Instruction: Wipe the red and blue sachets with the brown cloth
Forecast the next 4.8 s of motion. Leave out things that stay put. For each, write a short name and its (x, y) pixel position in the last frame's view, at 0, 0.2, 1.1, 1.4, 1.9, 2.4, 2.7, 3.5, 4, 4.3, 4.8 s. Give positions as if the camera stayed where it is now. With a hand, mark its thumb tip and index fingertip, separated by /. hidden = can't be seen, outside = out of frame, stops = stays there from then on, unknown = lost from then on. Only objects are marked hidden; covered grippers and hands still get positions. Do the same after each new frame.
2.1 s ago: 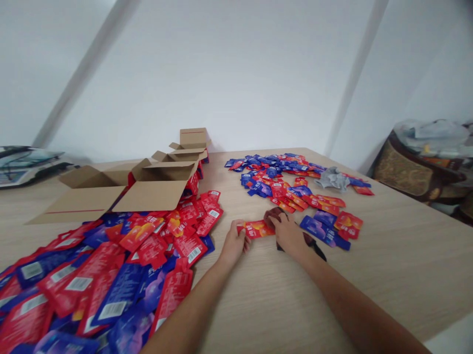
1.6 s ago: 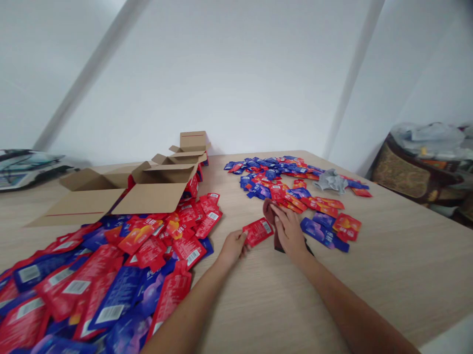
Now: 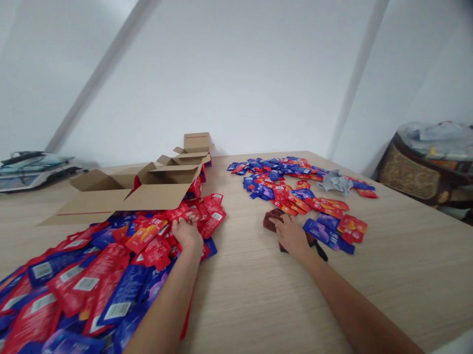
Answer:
brown cloth: (275, 221) (275, 221) (275, 226) (279, 225) (264, 228) (267, 226) (280, 220) (267, 223) (269, 223) (277, 220) (275, 221)
red sachet: hidden hidden (276, 201) (261, 213) (258, 238) (260, 235) (262, 228) (259, 232) (262, 234) (263, 235) (194, 210)
left hand: (187, 214)/(185, 219) (186, 213)/(182, 209) (275, 197)/(275, 203) (254, 216)/(258, 219) (259, 235)/(262, 244) (259, 240)/(259, 247) (252, 229)/(254, 233) (254, 238)/(252, 233) (255, 239)/(253, 232) (258, 235)/(256, 240) (199, 213)/(193, 217)
right hand: (278, 226)/(271, 218) (279, 226)/(271, 219) (277, 230)/(269, 229) (285, 220)/(275, 216) (268, 233)/(258, 226) (271, 233)/(263, 226) (284, 223)/(276, 215) (270, 233)/(262, 226) (271, 232)/(263, 226) (280, 226)/(272, 219) (279, 224)/(272, 218)

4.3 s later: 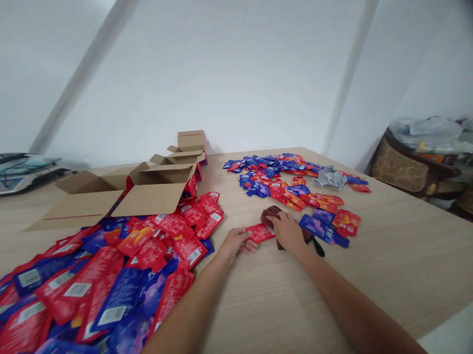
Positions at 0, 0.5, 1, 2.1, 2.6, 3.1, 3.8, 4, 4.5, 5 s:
brown cloth: (273, 217) (272, 219) (271, 219) (271, 226) (250, 233) (262, 224) (278, 213) (264, 216) (272, 218) (274, 220)
red sachet: (259, 233) (188, 211) (125, 238) stops
red sachet: hidden hidden hidden (272, 194) (270, 226) (257, 237) (265, 226) (260, 233) (259, 233) (255, 229)
left hand: (255, 233)/(252, 238) (194, 213)/(189, 218) (179, 208)/(178, 208) (269, 200)/(273, 205) (252, 236)/(251, 238) (250, 237)/(248, 234) (252, 231)/(254, 235) (252, 231)/(253, 242) (249, 233)/(250, 242) (244, 231)/(247, 239)
right hand: (276, 223)/(269, 217) (276, 222)/(268, 216) (275, 222)/(268, 217) (273, 227)/(266, 228) (259, 236)/(251, 227) (268, 230)/(258, 220) (285, 213)/(277, 202) (269, 225)/(260, 213) (274, 225)/(265, 217) (276, 227)/(268, 218)

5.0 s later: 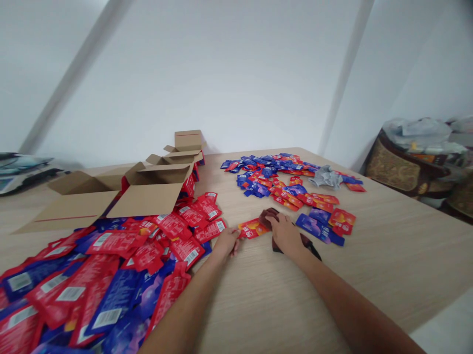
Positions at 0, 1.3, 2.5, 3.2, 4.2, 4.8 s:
brown cloth: (271, 219) (269, 220) (262, 220) (257, 225) (269, 216) (270, 217)
red sachet: (252, 229) hidden (189, 237) stops
blue sachet: hidden hidden (255, 228) (252, 236) (258, 230) (239, 215)
left hand: (241, 230)/(244, 238) (223, 206)/(224, 202) (248, 232)/(251, 232) (246, 238)/(247, 236) (251, 234)/(248, 244) (234, 218)/(233, 225)
right hand: (274, 226)/(266, 218) (271, 223)/(265, 218) (266, 224)/(258, 216) (262, 230)/(254, 224) (271, 223)/(264, 218) (273, 221)/(266, 214)

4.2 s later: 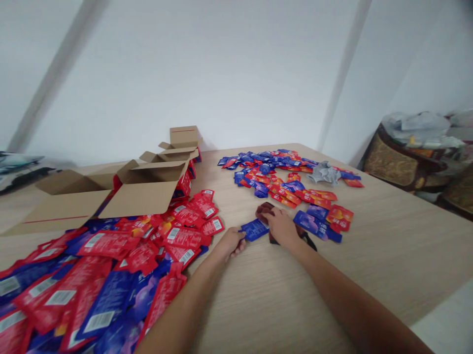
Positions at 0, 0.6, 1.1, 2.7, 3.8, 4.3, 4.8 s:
brown cloth: (267, 214) (267, 215) (266, 215) (246, 231) (282, 210) (254, 231) (264, 223)
blue sachet: (254, 229) (235, 214) (171, 206) stops
blue sachet: hidden hidden (259, 191) (260, 220) (258, 224) (247, 238) (250, 232)
left hand: (247, 232)/(244, 243) (230, 216)/(230, 224) (173, 210)/(171, 210) (246, 233)/(242, 238) (247, 228)/(245, 228) (243, 230)/(240, 236) (245, 227)/(242, 233)
right hand: (268, 221)/(261, 216) (271, 219)/(264, 212) (269, 219)/(262, 214) (253, 234)/(244, 226) (291, 206)/(282, 199) (258, 233)/(250, 225) (263, 230)/(256, 222)

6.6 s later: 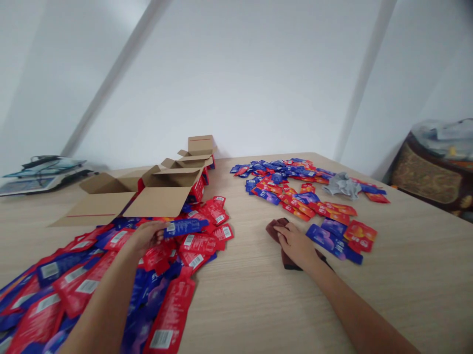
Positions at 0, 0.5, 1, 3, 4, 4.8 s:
brown cloth: (279, 232) (278, 232) (277, 233) (273, 230) (273, 230) (265, 229)
blue sachet: (186, 227) (155, 205) hidden hidden hidden hidden
blue sachet: hidden hidden (271, 198) (270, 194) hidden (255, 241)
left hand: (170, 223)/(160, 229) (139, 208)/(133, 215) (209, 227)/(204, 223) (264, 189)/(264, 189) unknown
right hand: (281, 235)/(276, 228) (280, 235)/(275, 228) (278, 234)/(273, 228) (271, 237)/(270, 227) (271, 235)/(267, 224) (269, 239)/(262, 228)

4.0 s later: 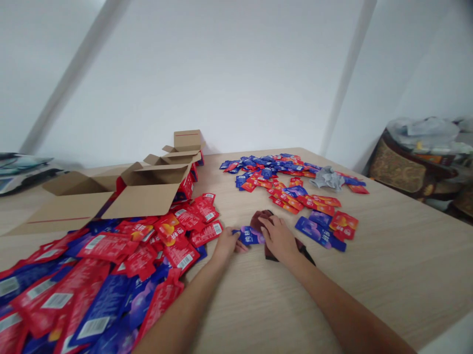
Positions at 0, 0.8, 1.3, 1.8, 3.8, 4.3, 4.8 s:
brown cloth: (263, 225) (255, 224) (271, 221) (247, 233) (264, 221) (263, 219) (268, 216)
blue sachet: hidden (245, 238) (254, 233) (263, 226) hidden hidden hidden
red sachet: hidden hidden (250, 184) (250, 184) (250, 184) (255, 181) (252, 205)
right hand: (262, 230)/(257, 220) (259, 235)/(252, 224) (272, 224)/(268, 217) (253, 239)/(245, 229) (264, 223)/(259, 217) (263, 222)/(258, 216) (273, 215)/(267, 208)

